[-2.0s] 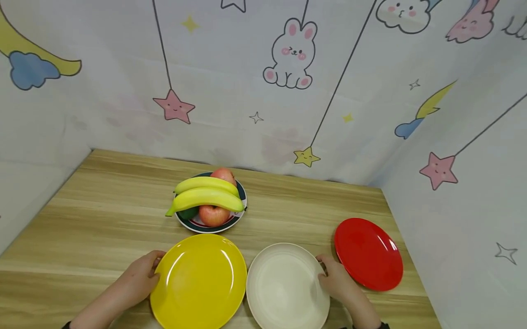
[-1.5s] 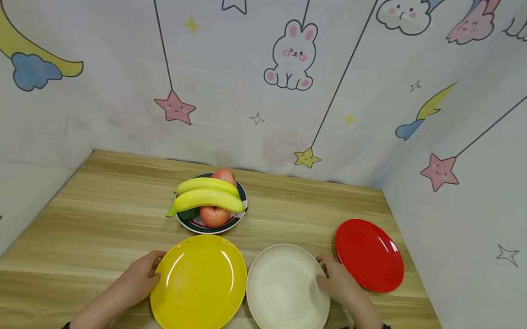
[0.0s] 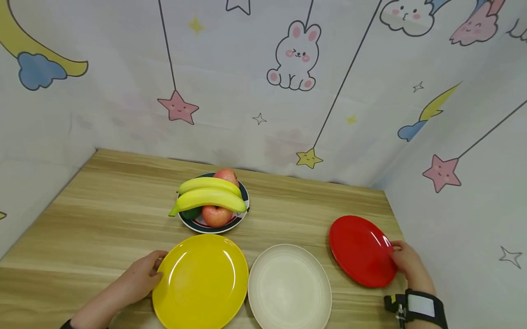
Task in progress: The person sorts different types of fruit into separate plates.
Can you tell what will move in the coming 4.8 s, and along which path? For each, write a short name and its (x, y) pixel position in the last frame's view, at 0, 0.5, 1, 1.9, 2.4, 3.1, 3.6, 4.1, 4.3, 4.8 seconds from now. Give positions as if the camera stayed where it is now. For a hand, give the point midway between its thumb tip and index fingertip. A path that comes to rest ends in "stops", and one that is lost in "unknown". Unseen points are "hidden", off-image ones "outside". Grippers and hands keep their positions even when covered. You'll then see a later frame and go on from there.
red plate: hidden (341, 232) (315, 220) (292, 212) stops

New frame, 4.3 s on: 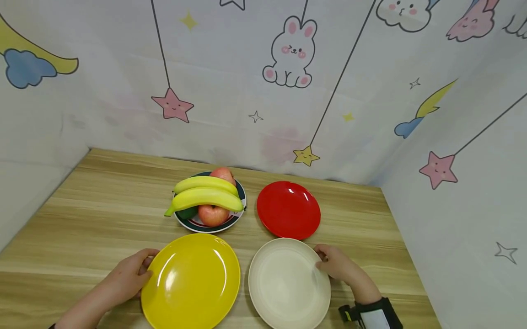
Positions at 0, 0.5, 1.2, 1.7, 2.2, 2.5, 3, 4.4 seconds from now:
right hand: (308, 258) (308, 258) (308, 258) (313, 241) (259, 189) (218, 183) (191, 191) (193, 197)

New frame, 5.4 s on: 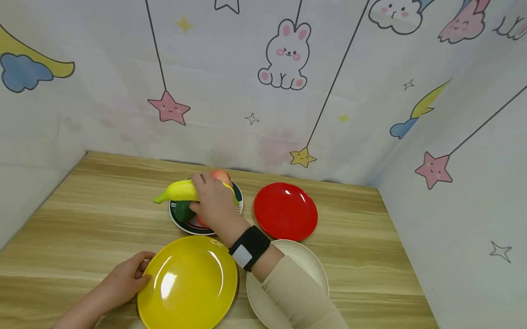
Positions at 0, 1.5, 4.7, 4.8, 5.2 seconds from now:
yellow banana: (193, 190) (198, 209) (186, 256) stops
right hand: (189, 191) (197, 210) (187, 257) stops

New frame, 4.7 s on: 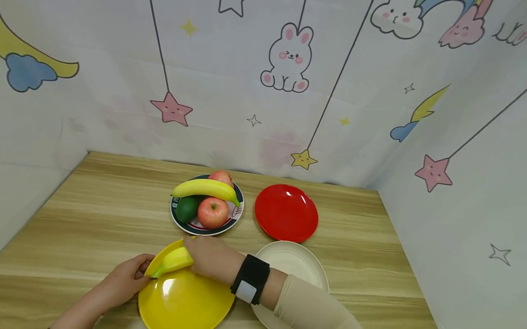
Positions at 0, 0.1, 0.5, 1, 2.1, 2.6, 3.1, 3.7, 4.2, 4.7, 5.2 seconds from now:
yellow banana: (206, 187) (206, 187) (206, 187) (206, 187) (206, 187) (206, 187) (206, 187) (206, 187) (206, 187) (206, 187) (192, 182)
right hand: (188, 257) (188, 258) (190, 256) (187, 257) (182, 254) (178, 251) (172, 223) (174, 194) (180, 186) (190, 184) (192, 184)

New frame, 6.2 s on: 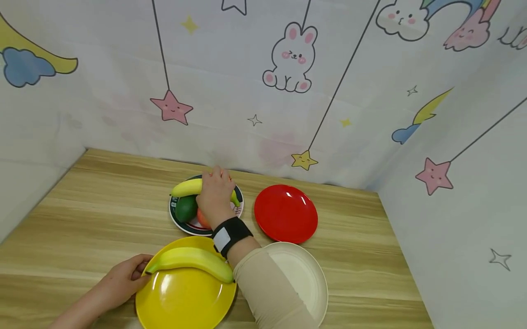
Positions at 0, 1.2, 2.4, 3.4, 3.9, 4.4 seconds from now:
yellow banana: (197, 186) (207, 178) (197, 202) (192, 227) (187, 252) (184, 273)
right hand: (199, 186) (203, 184) (196, 206) (193, 232) (188, 256) (185, 276)

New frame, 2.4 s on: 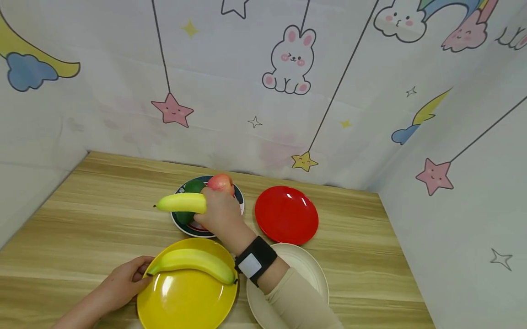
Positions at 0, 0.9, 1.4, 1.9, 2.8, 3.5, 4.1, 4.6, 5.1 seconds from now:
yellow banana: (198, 203) (193, 228) (188, 253) (185, 274) (185, 295) (185, 294) (187, 297) (187, 296) (194, 291)
right hand: (197, 208) (194, 233) (189, 258) (186, 277) (185, 298) (185, 297) (185, 296) (183, 297) (208, 275)

